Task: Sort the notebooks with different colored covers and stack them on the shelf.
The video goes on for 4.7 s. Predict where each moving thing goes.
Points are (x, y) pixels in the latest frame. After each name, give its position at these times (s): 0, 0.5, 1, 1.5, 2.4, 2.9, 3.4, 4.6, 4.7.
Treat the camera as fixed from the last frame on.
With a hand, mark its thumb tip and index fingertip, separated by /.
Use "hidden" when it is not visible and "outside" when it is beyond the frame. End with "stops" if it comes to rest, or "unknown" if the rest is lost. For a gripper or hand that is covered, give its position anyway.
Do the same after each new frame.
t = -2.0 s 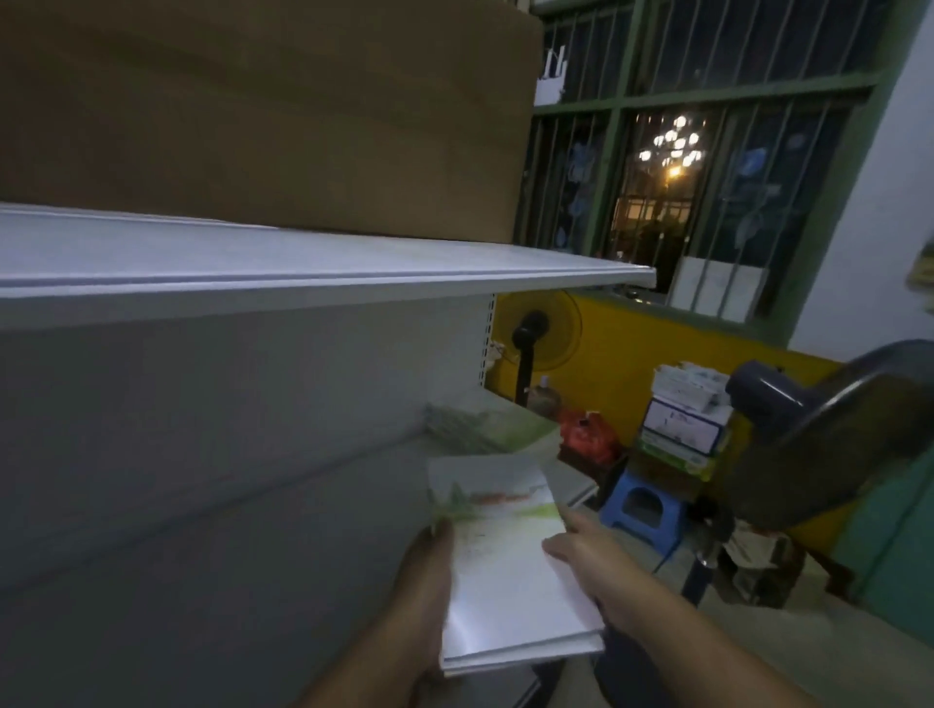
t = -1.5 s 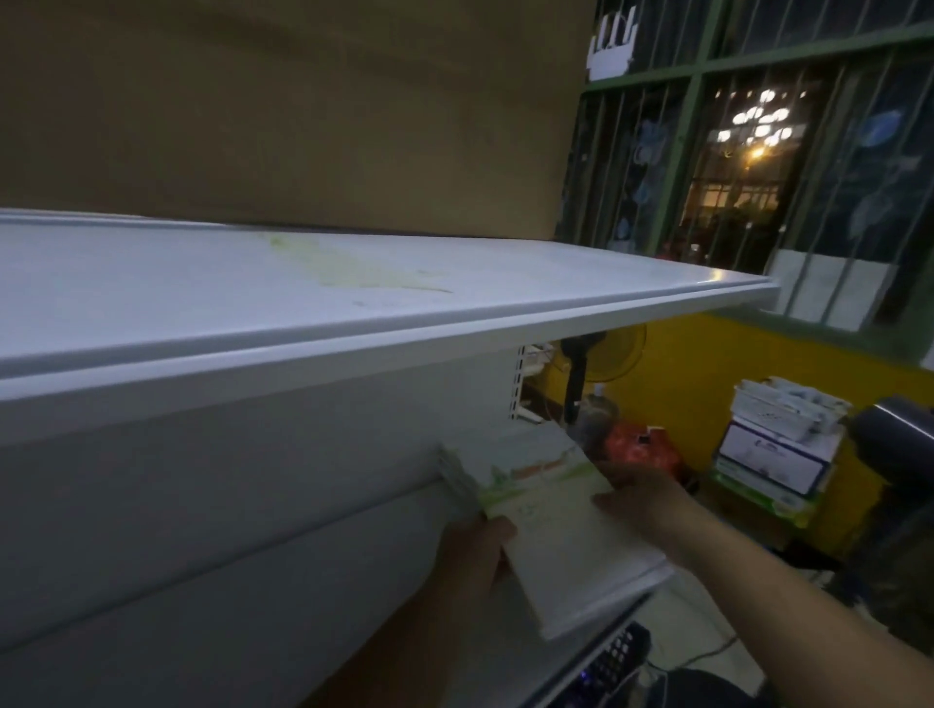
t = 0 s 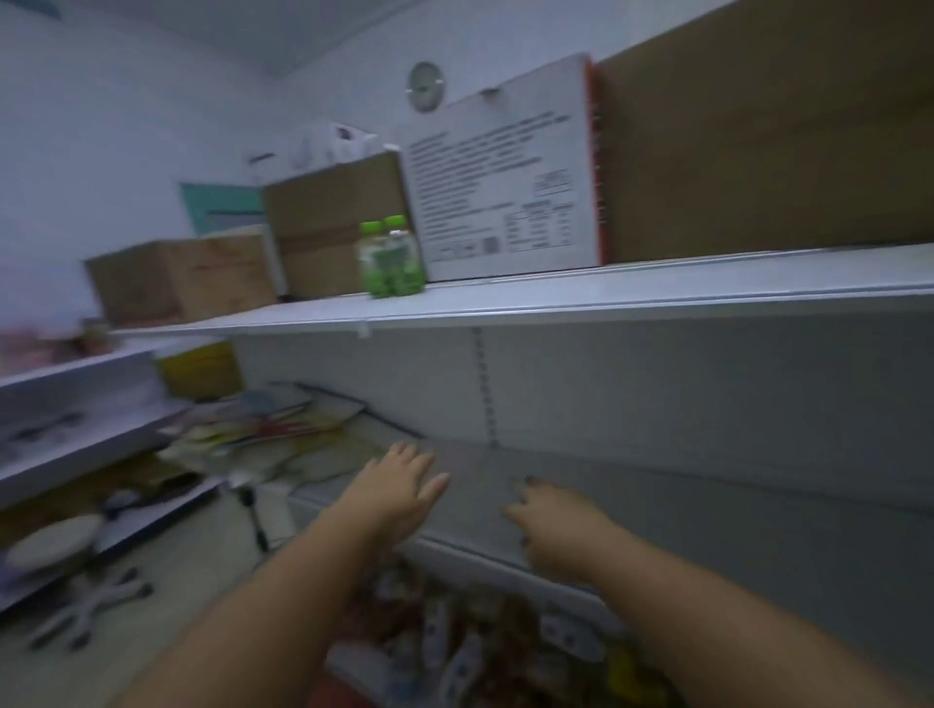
blue-striped notebook: hidden (270, 400) (270, 400) (270, 400) (217, 410) (199, 421) (215, 429) (280, 518) (284, 555)
blue-striped notebook: hidden hidden hidden hidden (241, 393) (215, 379) (179, 404) (183, 483) (181, 513)
red-striped notebook: hidden (289, 427) (289, 427) (289, 427) (289, 427) (289, 427) (298, 425) (287, 491) (292, 526)
left hand: (444, 469)/(431, 442) (167, 514)/(164, 488) (165, 463)/(166, 452) (162, 422)/(179, 422) (160, 411)/(181, 408) (150, 400)/(165, 406) (162, 405)/(172, 395) (171, 473)/(182, 462) (174, 492)/(173, 493)
right hand: (522, 531)/(504, 499) (276, 565)/(266, 544) (241, 471)/(243, 464) (251, 413)/(263, 409) (227, 406)/(246, 410) (216, 379)/(222, 378) (207, 411)/(240, 400) (192, 491)/(206, 480) (192, 524)/(212, 508)

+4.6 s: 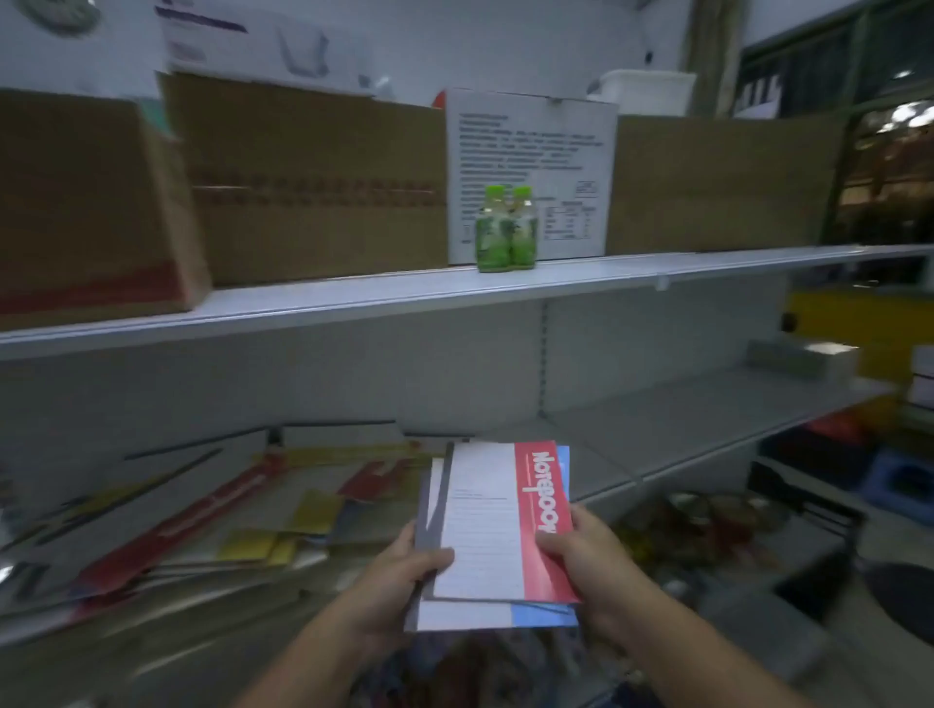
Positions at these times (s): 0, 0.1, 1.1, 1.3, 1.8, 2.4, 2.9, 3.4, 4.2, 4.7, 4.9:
blue-striped notebook: (489, 569) (551, 590) (758, 492) (759, 467) hidden hidden hidden hidden hidden hidden hidden
blue-striped notebook: (496, 552) (568, 570) (767, 451) (777, 429) hidden hidden hidden hidden hidden hidden hidden
red-striped notebook: (504, 521) (561, 541) (748, 479) (751, 459) (761, 411) (739, 406) (741, 405) (744, 402) hidden hidden hidden
left hand: (451, 558)/(456, 530) (525, 558)/(541, 555) (745, 434)/(752, 435) (756, 416)/(747, 417) (803, 392)/(764, 373) (795, 388)/(759, 372) (794, 388)/(761, 374) (780, 382)/(753, 372) (531, 497)/(476, 479) (339, 545)/(289, 519) (248, 548)/(199, 522)
right hand: (537, 543)/(528, 524) (605, 562)/(592, 535) (790, 448)/(782, 421) (816, 433)/(787, 417) (808, 373)/(802, 376) (794, 378)/(789, 380) (797, 376)/(792, 379) (799, 373)/(795, 379) (596, 514)/(556, 501) (382, 496)/(352, 488) (282, 502)/(255, 497)

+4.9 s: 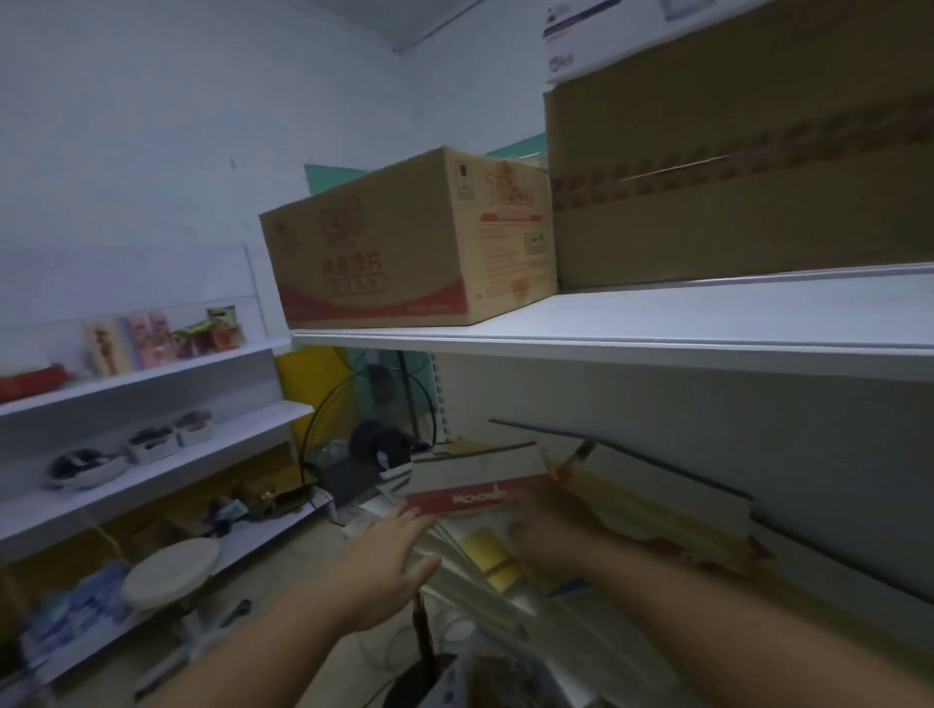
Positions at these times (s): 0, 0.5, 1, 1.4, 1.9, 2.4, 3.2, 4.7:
red-striped notebook: (479, 480) (465, 484) (462, 475) (443, 479) (443, 491) (425, 506) (363, 510) hidden
yellow-striped notebook: (660, 501) (660, 501) (660, 501) (660, 501) (663, 499) (430, 469) (383, 490) hidden
yellow-striped notebook: hidden (454, 434) (454, 434) (454, 434) (454, 434) (454, 434) (436, 404) hidden
left hand: (445, 550)/(440, 503) (380, 452)/(385, 466) (421, 470)/(433, 476) (401, 477)/(417, 466) (400, 479)/(414, 481) (393, 478)/(407, 477) (333, 488)/(360, 479) unknown
right hand: (511, 523)/(502, 503) (414, 511)/(419, 499) (453, 511)/(446, 489) (556, 484)/(574, 494) (597, 474)/(598, 499) (431, 475)/(437, 492) (498, 407)/(504, 421) unknown

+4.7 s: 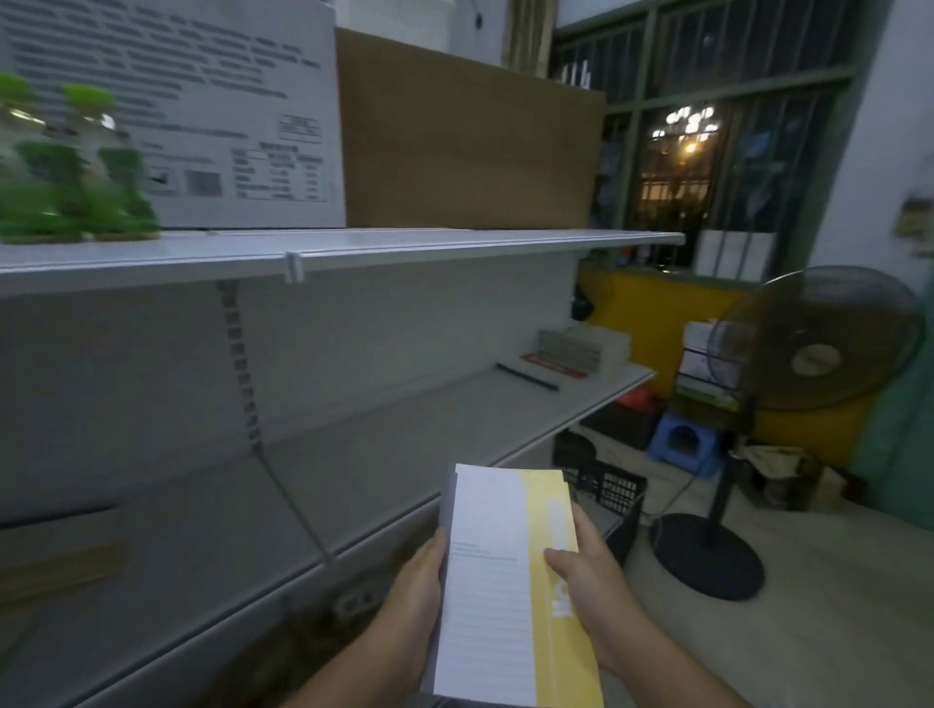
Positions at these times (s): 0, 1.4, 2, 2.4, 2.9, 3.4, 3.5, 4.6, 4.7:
yellow-striped notebook: (514, 584) (507, 388) stops
left hand: (454, 525)/(489, 551) (514, 402)/(485, 384) (516, 405)/(489, 390) (457, 399)/(426, 387) outside unknown
right hand: (543, 558)/(539, 497) (535, 381)/(531, 395) (531, 386)/(532, 396) (486, 394)/(474, 405) outside outside outside unknown

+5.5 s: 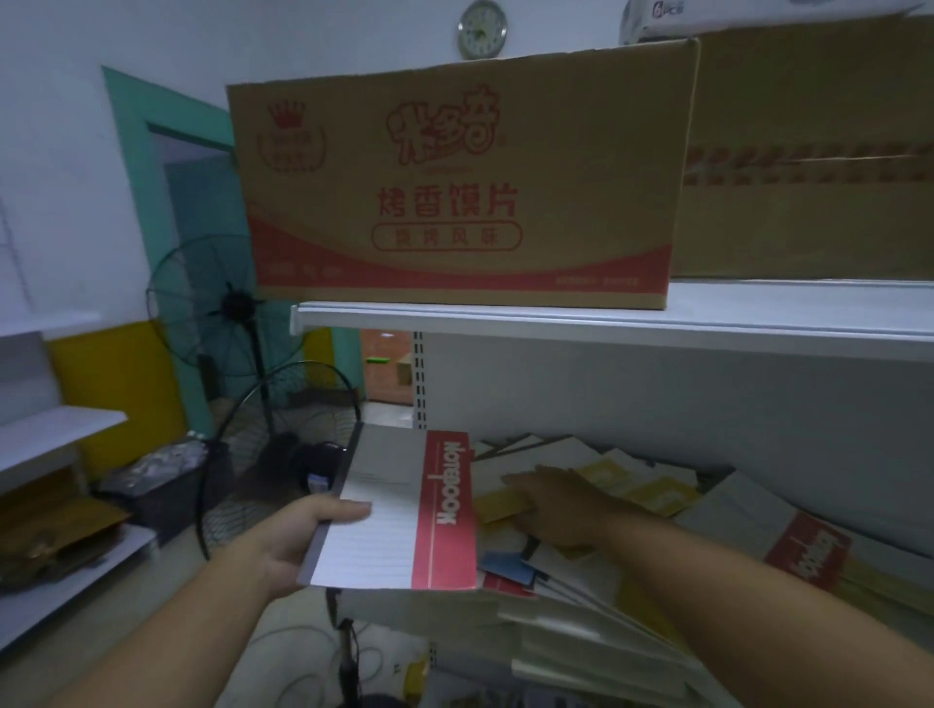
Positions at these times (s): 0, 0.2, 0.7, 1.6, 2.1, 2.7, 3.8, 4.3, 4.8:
red-striped notebook: (397, 508) (374, 530) (443, 543) (655, 550) outside outside outside hidden hidden
yellow-striped notebook: (525, 479) (513, 485) (464, 515) (675, 533) outside outside outside hidden hidden
red-striped notebook: (766, 533) (766, 533) (766, 533) (830, 495) outside outside outside outside outside
left hand: (374, 514)/(388, 515) (357, 533)/(364, 517) (429, 498)/(437, 508) (625, 504)/(632, 493) outside outside outside outside outside
right hand: (512, 515)/(503, 485) (514, 498)/(527, 523) (545, 529)/(526, 523) outside/(902, 494) outside outside outside outside outside

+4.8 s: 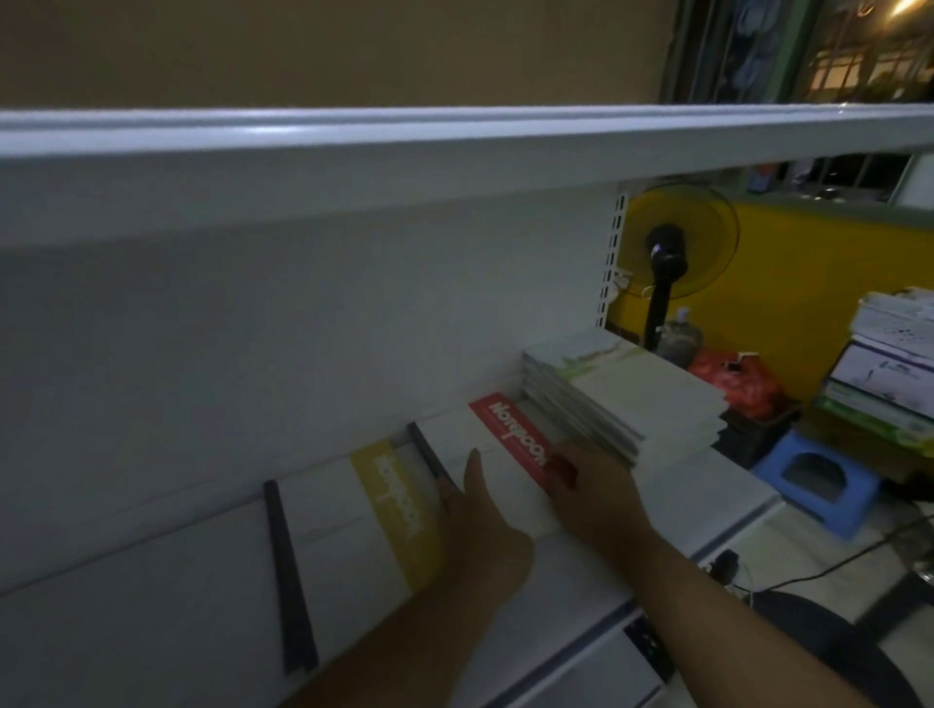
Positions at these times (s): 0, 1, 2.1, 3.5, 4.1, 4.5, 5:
red-striped notebook: (492, 464) (445, 549) hidden hidden hidden hidden hidden
left hand: (515, 543)/(476, 443) outside unknown
right hand: (553, 468)/(546, 464) (103, 595)/(152, 508) unknown

